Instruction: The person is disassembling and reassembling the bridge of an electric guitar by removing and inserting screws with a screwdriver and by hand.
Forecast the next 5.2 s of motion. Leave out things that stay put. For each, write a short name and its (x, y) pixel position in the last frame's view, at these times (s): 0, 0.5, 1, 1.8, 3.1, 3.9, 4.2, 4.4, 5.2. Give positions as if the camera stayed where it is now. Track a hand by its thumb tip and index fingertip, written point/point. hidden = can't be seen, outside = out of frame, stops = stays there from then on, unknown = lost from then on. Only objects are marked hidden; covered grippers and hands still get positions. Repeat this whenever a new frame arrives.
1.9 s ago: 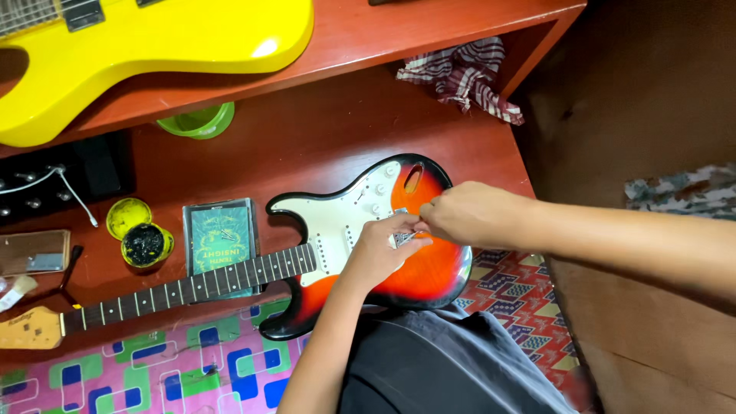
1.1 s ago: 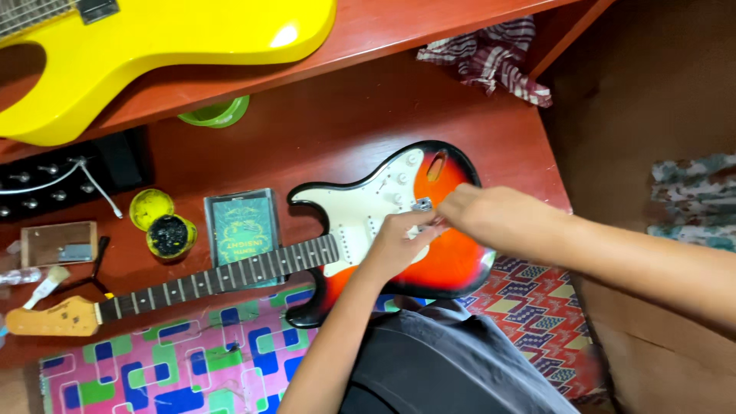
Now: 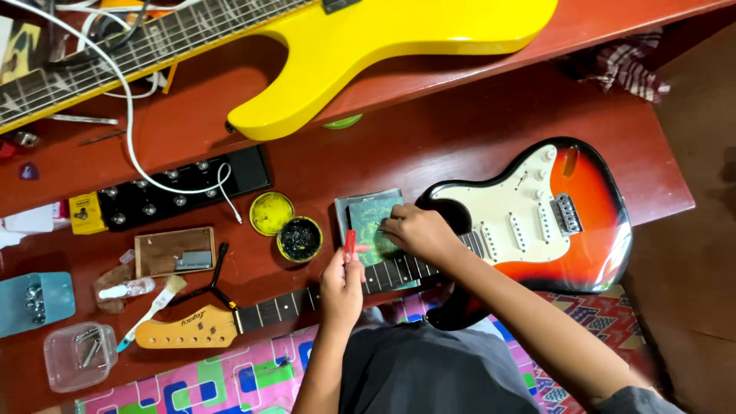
small red-handled screwdriver: (350, 247) (344, 246) (354, 250) (352, 259) (388, 235) (391, 234) (391, 232) (409, 221) (653, 198)
left hand: (354, 259)/(366, 250) (349, 261)/(362, 251) (359, 264)/(372, 256) (355, 271)/(368, 263) (395, 240)/(387, 230) (399, 241)/(383, 226) (403, 241)/(385, 224) (423, 240)/(409, 214) (565, 209)/(562, 200)
right hand: (389, 237)/(391, 232) (385, 230)/(386, 223) (384, 233)/(379, 218) (486, 218)/(487, 211) (582, 194)/(585, 188) (564, 207)/(564, 203) (566, 207)/(566, 202) (583, 202)/(583, 189) (656, 189)/(645, 193)

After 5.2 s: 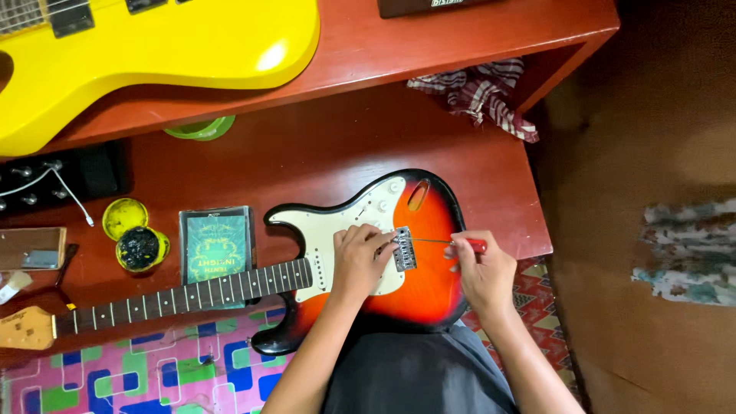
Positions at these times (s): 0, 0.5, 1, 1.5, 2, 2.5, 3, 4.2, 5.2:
small red-handled screwdriver: (462, 244) (454, 241) (451, 242) (447, 239) (421, 241) (420, 231) (413, 226) (407, 224) (410, 214)
left hand: (395, 244)/(394, 235) (394, 242)/(394, 240) (393, 242)/(394, 239) (393, 242)/(393, 240) (432, 246)/(430, 230) (413, 226)/(415, 215) (404, 223)/(405, 209) (409, 239)/(409, 221) (411, 226)/(411, 220)
right hand: (463, 235)/(458, 238) (448, 236)/(445, 237) (442, 238)/(441, 237) (438, 236)/(437, 235) (417, 235)/(412, 229) (413, 230)/(408, 227) (404, 233)/(399, 222) (405, 225)/(413, 219) (420, 224)/(424, 214)

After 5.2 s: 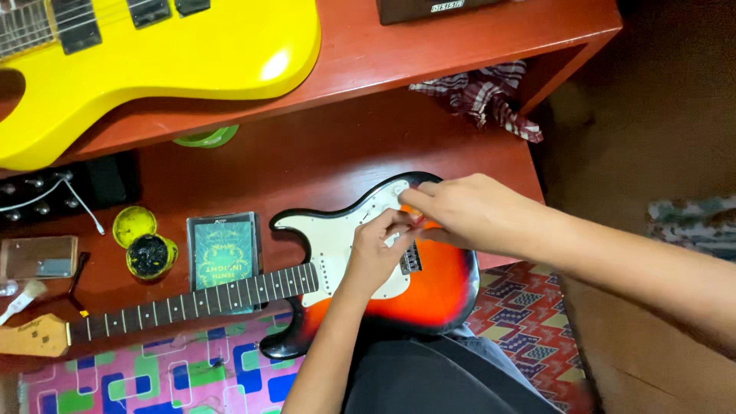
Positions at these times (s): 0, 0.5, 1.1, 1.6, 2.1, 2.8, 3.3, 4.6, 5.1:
left hand: (417, 230)/(417, 224) (407, 233)/(415, 230) (407, 240)/(412, 228) (404, 240)/(411, 234) (402, 237)/(412, 236) (409, 239)/(417, 229) (405, 239)/(412, 238) (400, 240)/(414, 243) (402, 240)/(423, 230)
right hand: (426, 228)/(430, 218) (420, 232)/(416, 220) (417, 224)/(421, 221) (412, 230)/(430, 230) (405, 240)/(415, 226) (426, 223)/(421, 223) (417, 232)/(423, 225) (426, 230)/(417, 229) (418, 232)/(432, 222)

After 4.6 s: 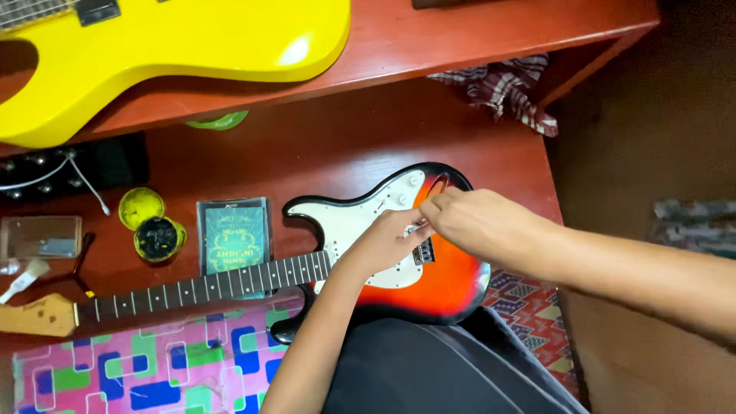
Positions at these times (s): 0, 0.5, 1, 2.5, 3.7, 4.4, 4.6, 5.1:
small red-handled screwdriver: hidden hidden (204, 260) (350, 253) (460, 268) stops
left hand: (422, 232)/(436, 236) (425, 232)/(447, 223) (214, 269)/(216, 266) (347, 266)/(349, 257) (414, 261)/(415, 259) stops
right hand: (449, 223)/(440, 222) (441, 225)/(455, 215) (284, 268)/(281, 263) (416, 259)/(419, 254) (453, 270)/(450, 262) stops

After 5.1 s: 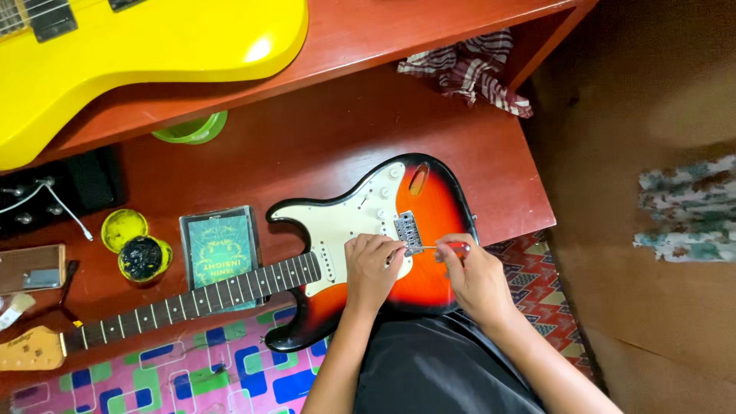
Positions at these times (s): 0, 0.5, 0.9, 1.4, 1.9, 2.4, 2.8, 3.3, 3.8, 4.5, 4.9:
small red-handled screwdriver: (451, 246) (452, 240) (448, 243) (435, 244) (433, 243) (436, 239) (439, 237) (430, 235) hidden hidden hidden
left hand: (405, 248)/(404, 247) (406, 248)/(405, 247) (405, 248)/(404, 248) (392, 248)/(402, 232) (436, 238)/(437, 229) (432, 249)/(430, 231) (427, 242)/(425, 227) (428, 247)/(426, 227) (417, 243)/(427, 227) (418, 250)/(422, 240) (420, 246)/(428, 235)
right hand: (444, 248)/(441, 244) (446, 241)/(441, 238) (441, 243)/(439, 240) (423, 241)/(434, 242) (430, 254)/(428, 249) (425, 245)/(421, 240) (422, 241)/(413, 226) (429, 245)/(423, 233) (443, 235)/(435, 236) (425, 240)/(439, 242) (427, 240)/(438, 237)

